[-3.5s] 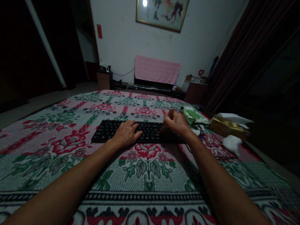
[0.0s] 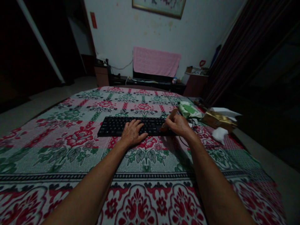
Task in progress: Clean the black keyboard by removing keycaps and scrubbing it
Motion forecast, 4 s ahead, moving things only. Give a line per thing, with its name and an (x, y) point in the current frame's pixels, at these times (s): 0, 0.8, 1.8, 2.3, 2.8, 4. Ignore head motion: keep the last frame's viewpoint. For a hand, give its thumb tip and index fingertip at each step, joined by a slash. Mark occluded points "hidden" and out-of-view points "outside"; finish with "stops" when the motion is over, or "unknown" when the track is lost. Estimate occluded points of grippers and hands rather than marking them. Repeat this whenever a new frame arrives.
small wooden-handled brush: (169, 119) (169, 122) (174, 121) (173, 122) (174, 119) (181, 120)
right hand: (166, 119)/(167, 124) (168, 121)/(169, 125) (173, 120)/(174, 124) (172, 119)/(173, 124) (172, 118)/(173, 122) (181, 118)/(182, 121)

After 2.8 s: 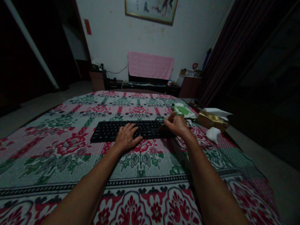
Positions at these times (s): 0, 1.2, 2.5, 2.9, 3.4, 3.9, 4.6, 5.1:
small wooden-handled brush: (167, 121) (175, 122) (168, 120) (173, 118) (164, 120) (167, 119) (176, 120) (178, 121)
right hand: (166, 120)/(167, 124) (174, 120)/(175, 122) (168, 119)/(168, 117) (172, 117)/(171, 118) (164, 119)/(164, 119) (168, 117)/(166, 120) (177, 117)/(176, 119) (178, 117)/(177, 121)

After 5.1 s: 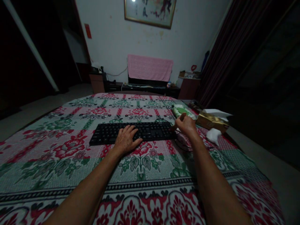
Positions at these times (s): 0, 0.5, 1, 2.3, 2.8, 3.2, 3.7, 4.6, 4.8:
small wooden-handled brush: (178, 122) (159, 122) (171, 119) (169, 117) (173, 117) (156, 117) (170, 117) (173, 118) (169, 117)
right hand: (178, 119)/(177, 122) (159, 121)/(158, 122) (172, 116)/(171, 117) (169, 115)/(168, 115) (173, 115)/(172, 116) (156, 114)/(155, 117) (170, 115)/(169, 116) (174, 114)/(173, 115) (169, 114)/(168, 116)

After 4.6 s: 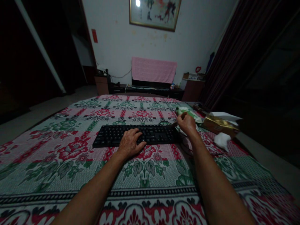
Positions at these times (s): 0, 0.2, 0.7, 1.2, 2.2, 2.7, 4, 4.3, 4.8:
small wooden-handled brush: (179, 121) (173, 120) (174, 120) (168, 119) (158, 120) (159, 122) (177, 124) (171, 124) (186, 125)
right hand: (179, 116)/(178, 118) (174, 117)/(173, 119) (175, 117)/(174, 119) (169, 118)/(167, 118) (159, 118)/(158, 120) (157, 120)/(156, 123) (177, 121)/(176, 124) (170, 121)/(168, 123) (186, 119)/(183, 123)

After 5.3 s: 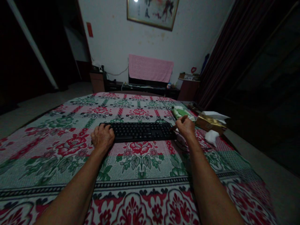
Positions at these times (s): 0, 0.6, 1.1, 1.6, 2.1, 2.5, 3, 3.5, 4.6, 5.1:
small wooden-handled brush: (179, 124) (172, 123) (175, 124) (175, 124) (172, 124) (180, 125) (174, 127) (168, 121) (174, 118) (170, 122)
left hand: (111, 129)/(110, 126) (111, 129)/(110, 126) (111, 129)/(110, 126) (111, 129)/(110, 125) (131, 131)/(131, 127) (134, 135)/(135, 132) (136, 136)/(137, 135) stops
right hand: (179, 119)/(178, 121) (174, 119)/(171, 122) (176, 119)/(174, 122) (177, 120)/(174, 123) (173, 119)/(171, 121) (180, 121)/(180, 122) (174, 123)/(173, 124) (168, 118)/(166, 120) (175, 114)/(172, 120) (172, 118)/(169, 124)

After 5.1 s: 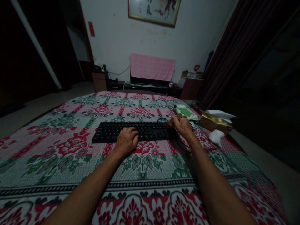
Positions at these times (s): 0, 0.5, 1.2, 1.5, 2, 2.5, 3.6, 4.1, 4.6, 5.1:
small wooden-handled brush: (172, 121) (175, 124) (176, 122) (180, 122) (176, 120) (182, 124) (182, 125) (161, 122) (166, 121) (164, 121)
right hand: (174, 117)/(171, 123) (177, 117)/(176, 125) (178, 117)/(176, 124) (181, 115)/(179, 123) (178, 117)/(175, 121) (183, 116)/(182, 124) (182, 116)/(183, 124) (162, 122)/(160, 121) (167, 120)/(164, 119) (166, 118)/(163, 119)

